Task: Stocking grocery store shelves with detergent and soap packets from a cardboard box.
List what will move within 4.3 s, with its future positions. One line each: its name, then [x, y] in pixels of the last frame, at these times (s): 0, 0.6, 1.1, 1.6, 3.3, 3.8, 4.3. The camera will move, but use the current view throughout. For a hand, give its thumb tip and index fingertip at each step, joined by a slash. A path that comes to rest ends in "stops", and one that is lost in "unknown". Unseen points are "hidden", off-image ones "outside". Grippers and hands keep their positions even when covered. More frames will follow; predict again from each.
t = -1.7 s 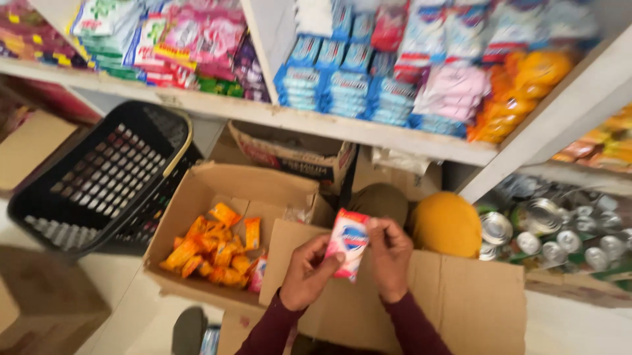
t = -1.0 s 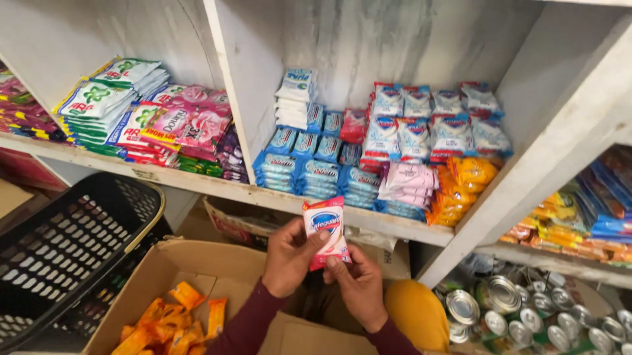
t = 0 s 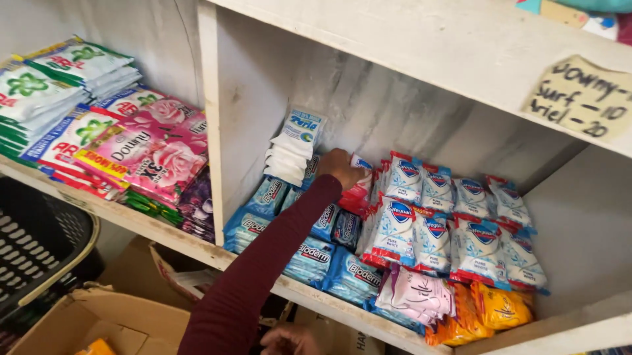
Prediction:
pink Safeguard soap packet: [359, 176] [365, 183] [364, 181] [367, 187] [367, 187] [367, 187] hidden
left hand: [367, 173]/[350, 170] [363, 171]/[354, 170] [356, 170]/[353, 168] [331, 223]/[327, 207] outside outside outside
right hand: [266, 351]/[265, 343] [261, 353]/[260, 346] outside/[261, 347] outside/[262, 354] [589, 348]/[570, 313] [497, 344]/[487, 308] outside

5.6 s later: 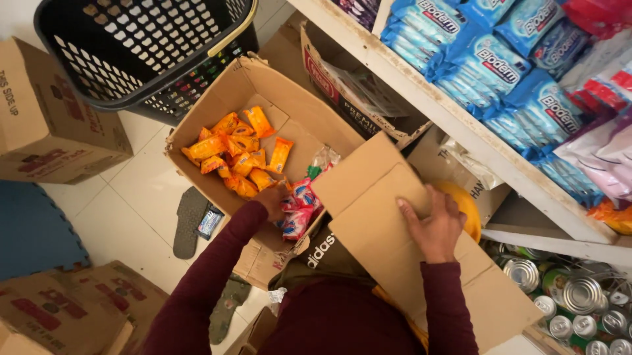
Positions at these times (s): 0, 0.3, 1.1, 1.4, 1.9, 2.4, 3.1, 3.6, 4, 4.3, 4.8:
pink Safeguard soap packet: hidden hidden hidden hidden hidden hidden [304, 169] [332, 182] [325, 199] [317, 217] [306, 220]
flat brown cardboard sheet: [420, 247] [438, 253] [413, 246] [413, 250] [414, 256] [415, 259] [425, 273] [421, 270] [425, 278] [442, 265] [428, 255]
left hand: [286, 213]/[289, 198] [275, 195]/[273, 185] [316, 204]/[322, 188] [304, 187]/[315, 166] [293, 137]/[282, 125] [306, 193]/[288, 179] [299, 177]/[303, 165] [331, 185]/[332, 179] [325, 199]/[317, 197] [318, 214]/[312, 213] [307, 218]/[295, 220]
right hand: [401, 202]/[428, 186] [426, 204]/[455, 195] [403, 208]/[430, 193] [402, 213]/[429, 197] [401, 219]/[427, 203] [401, 221]/[427, 204] [393, 218]/[416, 203] [402, 200]/[416, 193] [412, 204]/[422, 203] [429, 171]/[437, 174] [396, 182]/[415, 163]

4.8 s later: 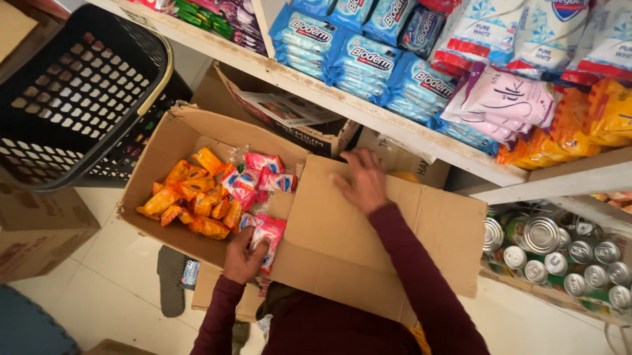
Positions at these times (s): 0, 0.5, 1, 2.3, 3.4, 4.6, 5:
pink Safeguard soap packet: [266, 242] [267, 245] [261, 236] [313, 225] [323, 216] [350, 57] outside
left hand: [266, 240]/[255, 245] [267, 246]/[260, 243] [261, 241]/[257, 227] [296, 204]/[297, 204] [324, 220]/[326, 215] [345, 69]/[347, 61] outside
right hand: [333, 179]/[343, 157] [337, 225]/[349, 180] [334, 204]/[349, 171] [332, 219]/[328, 211] [341, 204]/[340, 211] [357, 192]/[354, 191] [347, 189]/[347, 188]

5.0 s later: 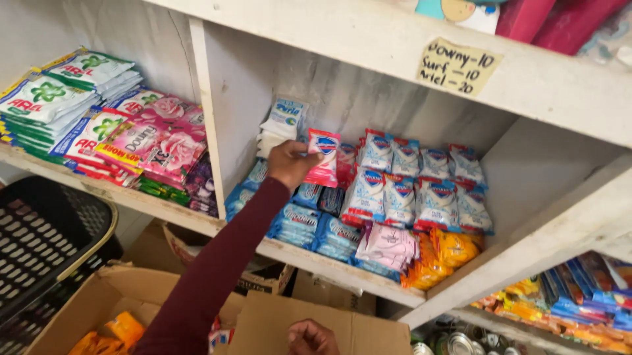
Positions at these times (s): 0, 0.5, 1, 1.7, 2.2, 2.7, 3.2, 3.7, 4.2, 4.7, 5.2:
pink Safeguard soap packet: [322, 157] [344, 150] [344, 160] [343, 148] stops
pink Safeguard soap packet: hidden hidden hidden hidden hidden [206, 330] [215, 337] [228, 332] [228, 344] [251, 303] [291, 272]
left hand: [321, 157]/[311, 151] [344, 147]/[334, 148] [335, 156]/[328, 159] [160, 338]/[157, 343] [169, 325]/[166, 333] outside [207, 346]/[200, 326] [204, 339]/[215, 334] [218, 323]/[219, 320] [240, 296]/[239, 282] [289, 262]/[290, 237]

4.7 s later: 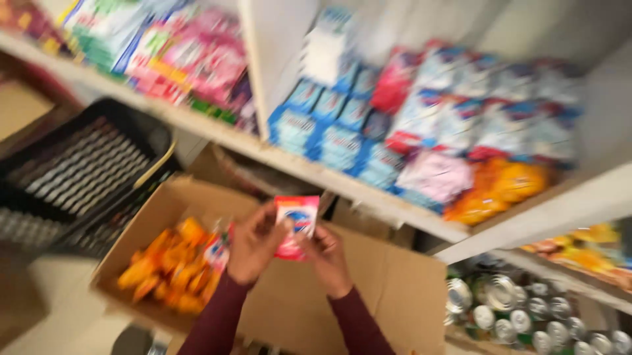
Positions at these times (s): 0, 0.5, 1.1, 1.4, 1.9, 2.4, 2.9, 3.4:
pink Safeguard soap packet: [295, 227] [339, 207] [386, 72] [399, 41] [404, 47] [404, 56] stops
left hand: [285, 219]/[284, 206] [333, 190]/[336, 165] [375, 80]/[373, 77] [393, 51]/[386, 53] [403, 59]/[388, 61] [395, 59]/[391, 61] [382, 97]/[374, 98] [381, 96]/[374, 101]
right hand: [300, 235]/[295, 226] [351, 184]/[344, 181] [403, 49]/[402, 52] [422, 30]/[417, 23] [424, 39]/[420, 37] [420, 49]/[420, 47] [417, 55]/[421, 58] [409, 56]/[423, 58]

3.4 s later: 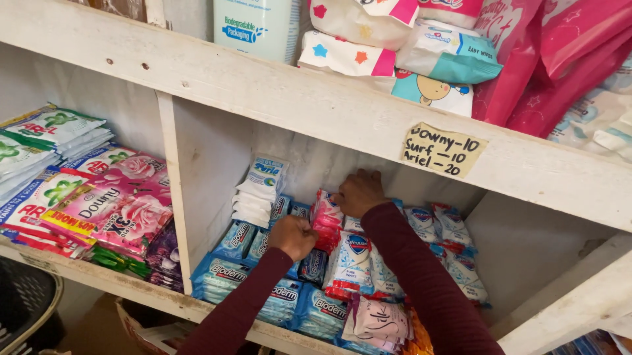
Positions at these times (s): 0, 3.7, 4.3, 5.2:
pink Safeguard soap packet: hidden outside outside [295, 216]
right hand: [334, 200]/[346, 201] outside outside [330, 198]/[323, 195]

